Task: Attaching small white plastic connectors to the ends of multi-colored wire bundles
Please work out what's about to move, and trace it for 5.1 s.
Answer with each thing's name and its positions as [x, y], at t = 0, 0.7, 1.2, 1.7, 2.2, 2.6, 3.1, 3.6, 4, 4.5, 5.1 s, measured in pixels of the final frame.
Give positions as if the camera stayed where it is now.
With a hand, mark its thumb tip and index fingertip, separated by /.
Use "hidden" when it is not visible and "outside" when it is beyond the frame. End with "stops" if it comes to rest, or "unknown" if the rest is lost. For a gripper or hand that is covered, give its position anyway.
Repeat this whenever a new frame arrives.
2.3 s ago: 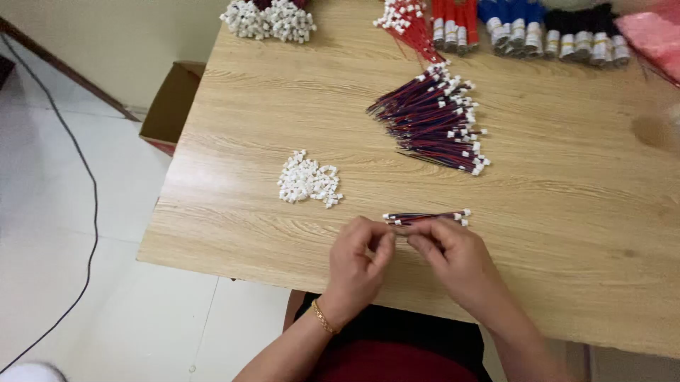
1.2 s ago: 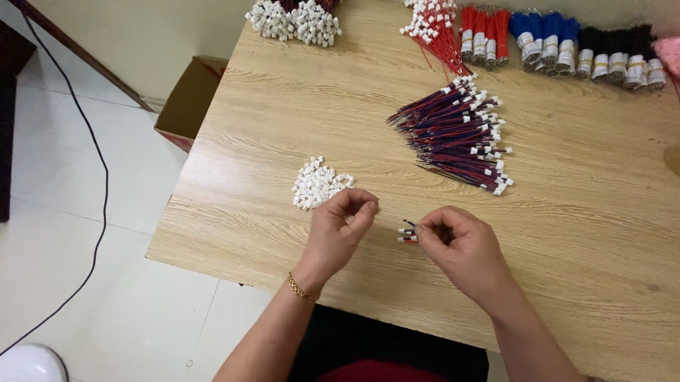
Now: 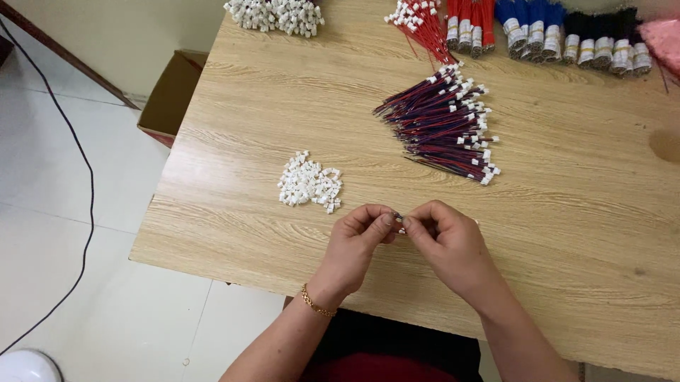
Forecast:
red and blue wire bundle: [405, 220] [405, 221] [410, 221] [409, 222] [406, 222] [406, 222] [406, 218] [406, 215] [407, 217] [411, 215] [427, 212]
right hand: [406, 221]/[406, 222] [408, 220]/[408, 220] [411, 224]/[412, 226] [412, 227]/[412, 230] [408, 225]/[409, 227] [408, 226]/[408, 228] [409, 218]/[407, 218] [404, 222]/[407, 224] [407, 224]/[413, 228] [413, 224]/[413, 217] [480, 187]/[487, 181]

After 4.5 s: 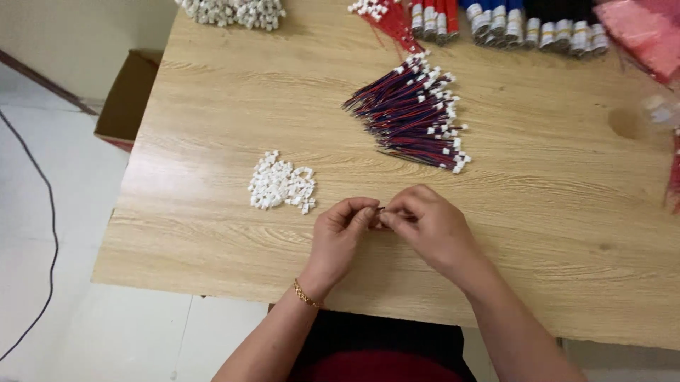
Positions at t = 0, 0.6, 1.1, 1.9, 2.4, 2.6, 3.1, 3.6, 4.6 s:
red and blue wire bundle: [385, 210] [400, 206] [381, 211] stops
red and blue wire bundle: hidden [421, 163] [427, 161] [408, 186] [378, 189] [383, 182] [378, 187] [384, 202] [386, 199]
left hand: [371, 209]/[376, 203] [364, 215]/[369, 205] [370, 179]/[371, 149] [359, 198]/[363, 205] [374, 195]/[374, 194] [355, 177]/[365, 175] [367, 188]/[370, 187] [372, 208]/[368, 195] [355, 193]/[353, 184]
right hand: [388, 218]/[388, 212] [452, 176]/[459, 169] [472, 162]/[469, 150] [455, 181]/[457, 168] [386, 191]/[379, 193] [389, 183]/[385, 185] [387, 191]/[383, 195] [395, 202]/[394, 200] [388, 204]/[388, 201]

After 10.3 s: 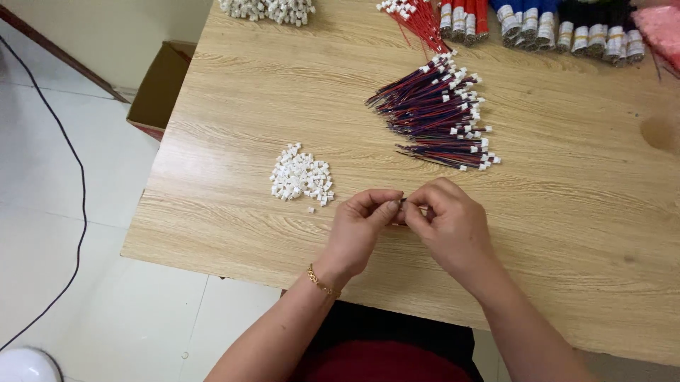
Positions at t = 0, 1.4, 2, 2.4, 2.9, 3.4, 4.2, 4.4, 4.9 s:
red and blue wire bundle: [406, 202] [422, 220] [422, 220] hidden hidden hidden hidden hidden hidden
red and blue wire bundle: hidden [435, 188] [424, 183] [396, 203] [400, 204] [401, 201] [392, 202] [394, 205] [406, 207]
small white connector: [310, 210] [310, 210] [310, 210] [310, 210] [310, 210] [310, 210] [353, 209] [364, 208] [393, 207]
left hand: [397, 202]/[399, 195] [427, 194]/[429, 156] [378, 191]/[382, 193] [393, 205]/[391, 207] [389, 201]/[391, 198] [387, 200]/[390, 201] [319, 213]/[309, 210] [318, 210]/[310, 207] [387, 205]/[396, 196]
right hand: [406, 203]/[409, 209] [447, 193]/[445, 185] [467, 184]/[467, 168] [404, 205]/[399, 199] [407, 208]/[405, 206] [410, 205]/[408, 196] [398, 209]/[398, 208] [400, 211]/[400, 210] [410, 210]/[409, 210]

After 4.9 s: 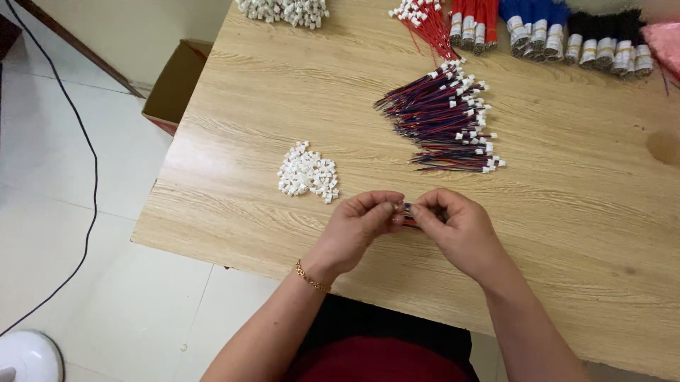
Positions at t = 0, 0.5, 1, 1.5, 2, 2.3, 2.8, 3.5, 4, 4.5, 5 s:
red and blue wire bundle: [410, 207] [407, 209] [405, 209] [406, 212] [405, 217] [407, 221] [404, 218] [406, 217] [405, 216] [428, 220] [430, 219]
left hand: [392, 205]/[400, 197] [395, 210]/[398, 206] [392, 211]/[393, 200] [388, 212]/[392, 201] [391, 215]/[395, 203] [394, 220]/[395, 199] [396, 219]/[397, 197] [391, 215]/[392, 196] stops
right hand: [414, 210]/[412, 210] [409, 216]/[411, 215] [410, 215]/[410, 214] [412, 219]/[414, 220] [411, 223]/[411, 225] [411, 226]/[411, 225] [409, 222]/[405, 222] [411, 220]/[416, 222] [407, 219]/[412, 222] [488, 184]/[496, 175] [471, 178]/[481, 172]

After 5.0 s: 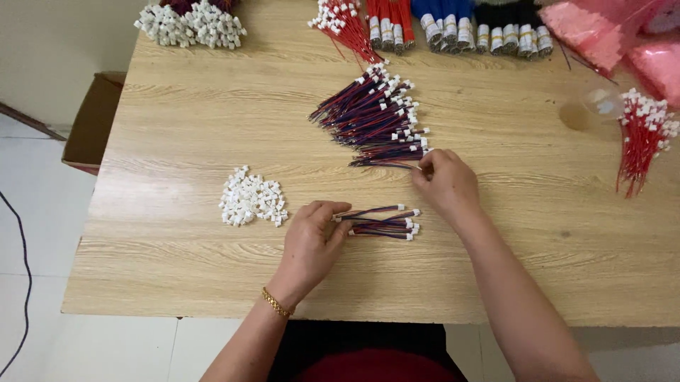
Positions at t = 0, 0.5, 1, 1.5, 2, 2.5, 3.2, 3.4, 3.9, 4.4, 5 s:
red and blue wire bundle: [389, 164] [380, 182] [368, 200] [350, 217] [357, 214] [354, 214] [349, 218] [356, 225] stops
left hand: [346, 223]/[349, 208] [368, 199]/[365, 162] [330, 210]/[338, 210] [347, 221]/[348, 221] [347, 216]/[349, 213] [345, 220]/[345, 216] [337, 218]/[345, 213] [273, 207]/[274, 196] [290, 221]/[282, 216] [295, 216]/[282, 204] [331, 227]/[330, 219]
right hand: [414, 173]/[422, 166] [392, 189]/[392, 187] [401, 199]/[399, 186] [357, 217]/[354, 214] [367, 218]/[366, 221] [364, 219]/[357, 214] [355, 223]/[357, 223] [366, 231]/[366, 228] [359, 231]/[359, 232] stops

